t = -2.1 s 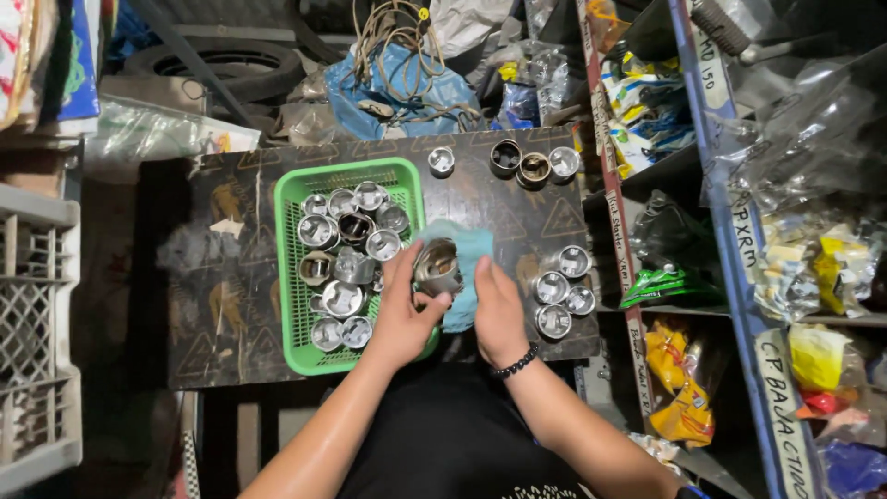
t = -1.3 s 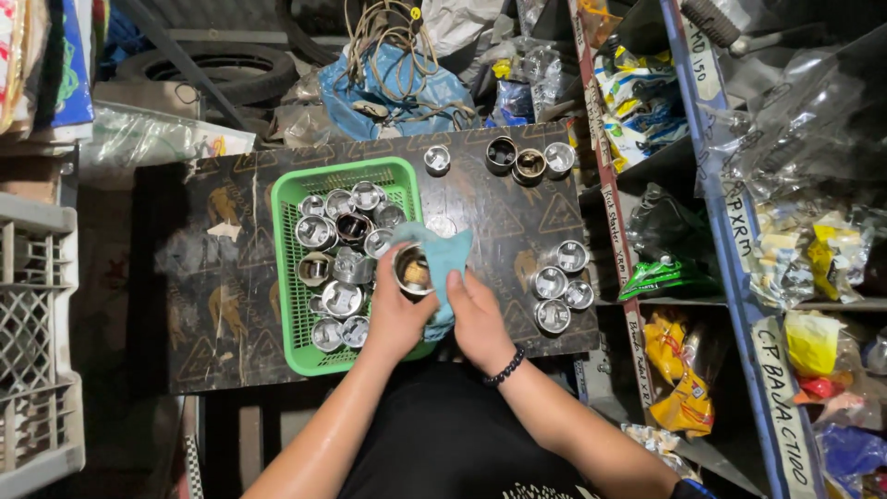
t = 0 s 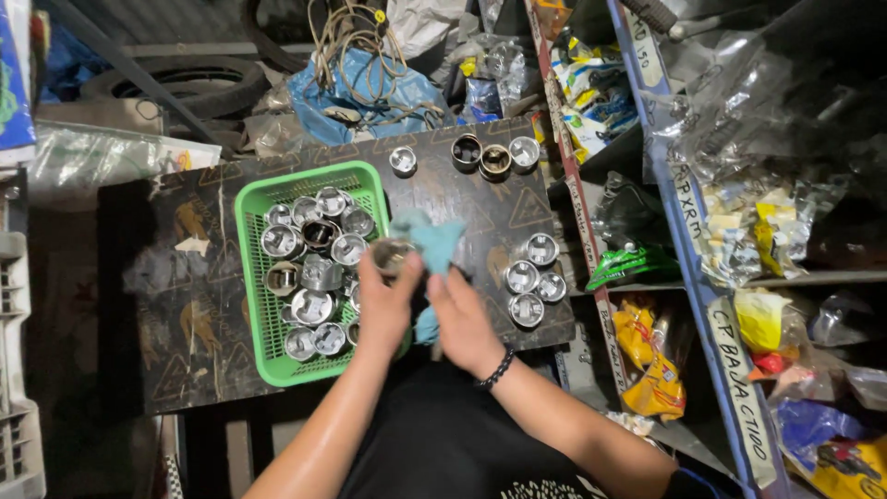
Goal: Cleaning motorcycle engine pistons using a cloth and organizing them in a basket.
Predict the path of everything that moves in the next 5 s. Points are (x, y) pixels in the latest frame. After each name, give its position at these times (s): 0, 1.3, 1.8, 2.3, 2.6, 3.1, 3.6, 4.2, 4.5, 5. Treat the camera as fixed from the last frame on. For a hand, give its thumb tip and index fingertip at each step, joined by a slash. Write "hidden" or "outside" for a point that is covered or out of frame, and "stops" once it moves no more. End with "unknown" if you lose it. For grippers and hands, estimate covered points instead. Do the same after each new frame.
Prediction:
light blue cloth: (434, 252) (418, 264) (407, 266) (426, 248) (401, 287) (407, 294) (433, 298) (448, 286) (442, 326) (443, 329)
large piston with brown-stained interior: (392, 259) (405, 291) hidden hidden hidden hidden (423, 307) (449, 289) (444, 308) (438, 308)
left hand: (431, 261)/(392, 237) (391, 259)/(409, 258) (373, 246)/(402, 251) (403, 254)/(426, 271) (406, 256)/(427, 273) (416, 263)/(431, 278) (430, 266)/(439, 281) (452, 276)/(460, 286) (448, 284)/(459, 302) (439, 281)/(445, 294)
right hand: (438, 272)/(416, 277) (426, 308)/(410, 269) (418, 305)/(404, 280) (423, 295)/(418, 250) (436, 315)/(408, 291) (399, 302)/(397, 245) (436, 251)/(420, 234) (474, 239)/(441, 219) (460, 259)/(419, 266) (465, 250)/(427, 284)

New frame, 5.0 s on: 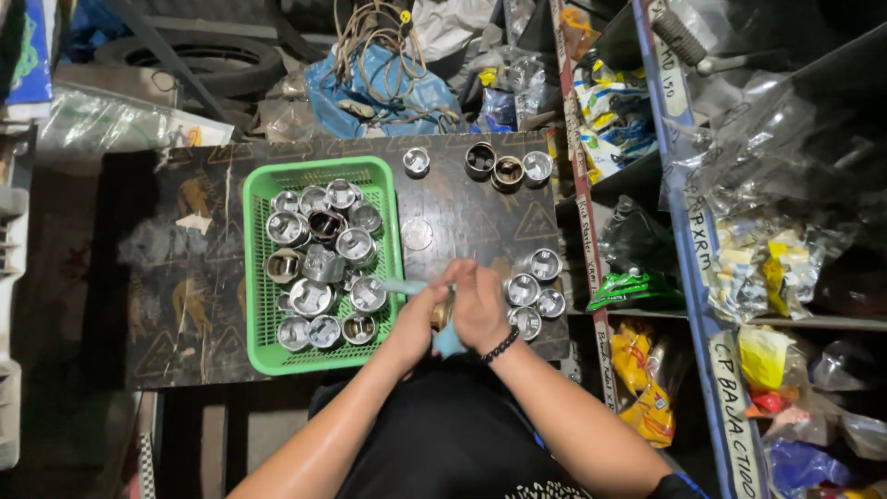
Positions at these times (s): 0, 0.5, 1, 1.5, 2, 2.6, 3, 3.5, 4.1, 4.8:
light blue cloth: (445, 333) (453, 321) (440, 290) (401, 271) (360, 295) (300, 240) (299, 242) (300, 254) (305, 259) (391, 268)
large piston with brown-stained interior: (439, 312) (438, 322) (427, 290) (398, 278) (323, 250) (269, 178) (273, 180) (283, 194) (284, 197) (291, 200)
left hand: (443, 285)/(447, 299) (441, 288)/(447, 305) (439, 273)/(419, 272) (422, 287)/(381, 253) (349, 254)/(304, 220) (285, 183)/(247, 151) (288, 185)/(253, 155) (294, 203)/(265, 171) (295, 209)/(267, 175) (401, 195)/(383, 163)
right hand: (477, 257)/(433, 286) (480, 256)/(441, 290) (476, 259)/(427, 271) (420, 243)/(401, 251) (359, 228)/(360, 228) (277, 176)/(296, 171) (280, 176)/(298, 173) (289, 190)/(305, 189) (291, 194)/(307, 189) (396, 193)/(406, 188)

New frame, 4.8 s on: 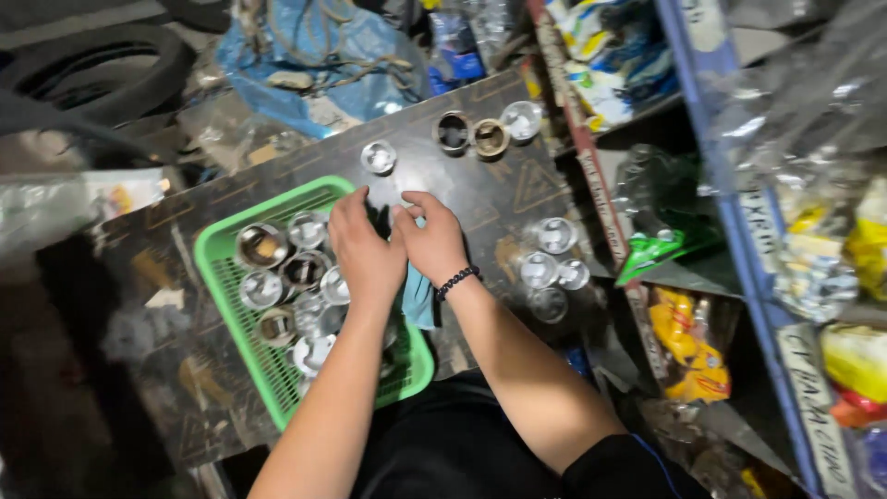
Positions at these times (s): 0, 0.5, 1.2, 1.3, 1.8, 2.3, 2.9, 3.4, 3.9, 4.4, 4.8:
light blue cloth: (417, 297) (500, 240) (516, 230) (513, 230) (500, 292) (508, 314) (567, 290) (501, 367) (524, 368) (510, 414) (549, 389)
piston with brass-coloured rim: (488, 137) (488, 137) (506, 136) (504, 141) (491, 207) (480, 235) (471, 293) (436, 308) hidden hidden hidden
left hand: (401, 216)/(368, 188) (501, 153)/(477, 126) (520, 152)/(511, 145) (519, 154)/(509, 150) (507, 210)/(492, 218) (481, 249)/(467, 242) (455, 294)/(477, 270) (447, 286)/(459, 286) (444, 299)/(451, 291) (499, 286)/(490, 286) (505, 287)/(504, 289)
right hand: (394, 214)/(401, 200) (493, 154)/(511, 144) (511, 140)/(522, 139) (513, 140)/(521, 142) (501, 210)/(504, 210) (497, 249)/(504, 256) (629, 205)/(610, 243) (511, 390)/(491, 314) (521, 339)/(504, 279) (531, 427)/(499, 308) (558, 379)/(548, 262)

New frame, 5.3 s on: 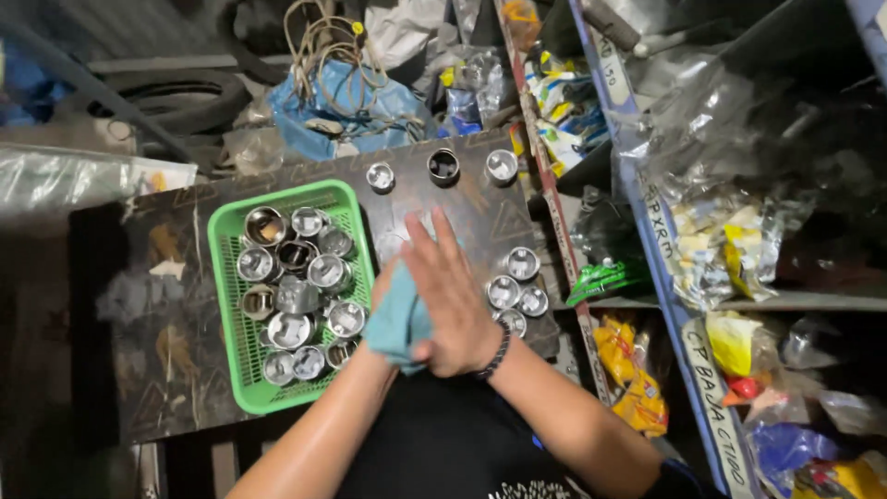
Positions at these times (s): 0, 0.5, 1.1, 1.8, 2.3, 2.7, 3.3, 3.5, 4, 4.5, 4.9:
light blue cloth: (396, 319) (446, 325) (399, 342) (417, 342) (424, 322) (423, 332) (396, 341) (400, 333) (424, 313) (427, 289) (440, 312)
left hand: (443, 270)/(450, 279) (457, 291)/(466, 297) (451, 301)/(442, 287) (455, 303)/(453, 288) (440, 302)/(443, 287) (439, 315)/(446, 298) (395, 282)/(417, 281) (403, 293)/(420, 292) (415, 297)/(429, 288) (394, 286)/(425, 262) (422, 282)/(424, 256)
right hand: (419, 355)/(421, 233) (473, 316)/(446, 249) (412, 316)/(410, 271) (430, 294)/(420, 261) (441, 280)/(419, 284) (442, 288)/(412, 286) (422, 292)/(408, 268) (410, 304)/(401, 282) (420, 293)/(413, 270) (425, 282)/(421, 277) (437, 267)/(421, 274)

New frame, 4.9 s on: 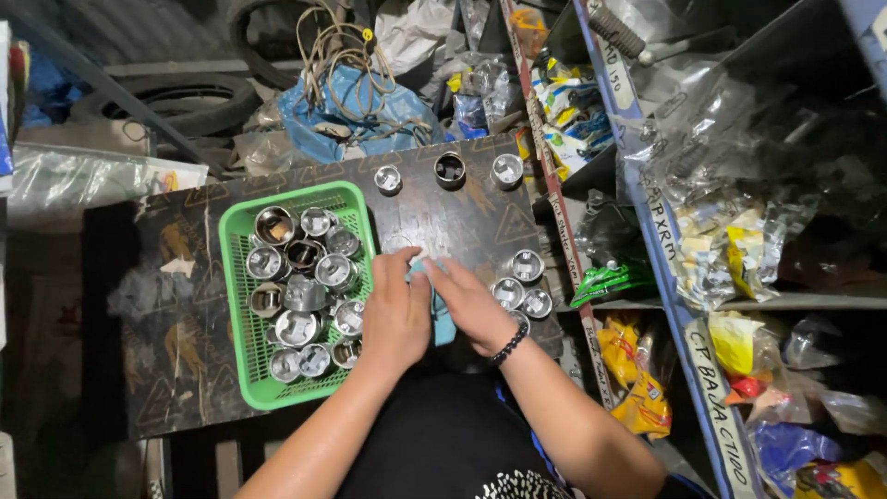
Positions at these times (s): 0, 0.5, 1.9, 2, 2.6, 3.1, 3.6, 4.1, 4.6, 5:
light blue cloth: (438, 308) (446, 283) (428, 287) (438, 286) (442, 294) (455, 260) (412, 256) (416, 291) (418, 309) (420, 301)
piston with brass-coloured rim: hidden (427, 281) (405, 283) (407, 290) (406, 273) (411, 290) (409, 291) (423, 322) hidden hidden
left hand: (420, 277)/(423, 251) (420, 280)/(428, 253) (406, 277)/(407, 264) (406, 270)/(404, 263) (398, 269)/(410, 242) (384, 269)/(414, 254) (390, 269)/(410, 263) (418, 285)/(426, 267) (401, 269)/(413, 249) (419, 280)/(426, 253)
right hand: (436, 262)/(420, 270) (452, 254)/(438, 278) (431, 249)/(431, 283) (445, 244)/(437, 273) (448, 247)/(446, 255) (461, 248)/(455, 236) (440, 258)/(415, 263) (415, 270)/(422, 263) (424, 275)/(420, 269) (418, 256)/(421, 284)

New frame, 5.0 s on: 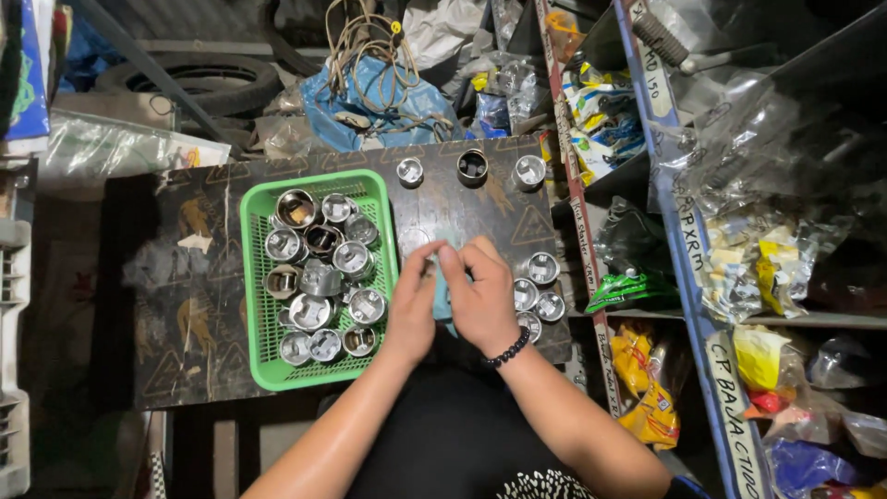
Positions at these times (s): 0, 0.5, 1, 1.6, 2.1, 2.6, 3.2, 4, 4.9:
light blue cloth: (442, 294) (435, 306) (426, 302) (442, 306) (448, 324) (439, 321) (441, 307) (428, 279) (418, 292)
piston with brass-coloured rim: hidden hidden hidden (428, 317) (427, 322) (420, 314) (412, 310) (406, 287) (393, 280)
left hand: (440, 273)/(446, 247) (424, 274)/(429, 245) (409, 272)/(431, 280) (414, 278)/(429, 283) (425, 283)/(431, 290) (415, 282)/(424, 287) (415, 285)/(421, 274) (404, 270)/(406, 258) (396, 271)/(387, 255)
right hand: (443, 249)/(443, 277) (440, 252)/(440, 275) (433, 270)/(423, 272) (439, 266)/(441, 287) (441, 267)/(451, 307) (431, 269)/(445, 304) (434, 267)/(462, 306) (424, 239)/(433, 279) (413, 266)/(421, 284)

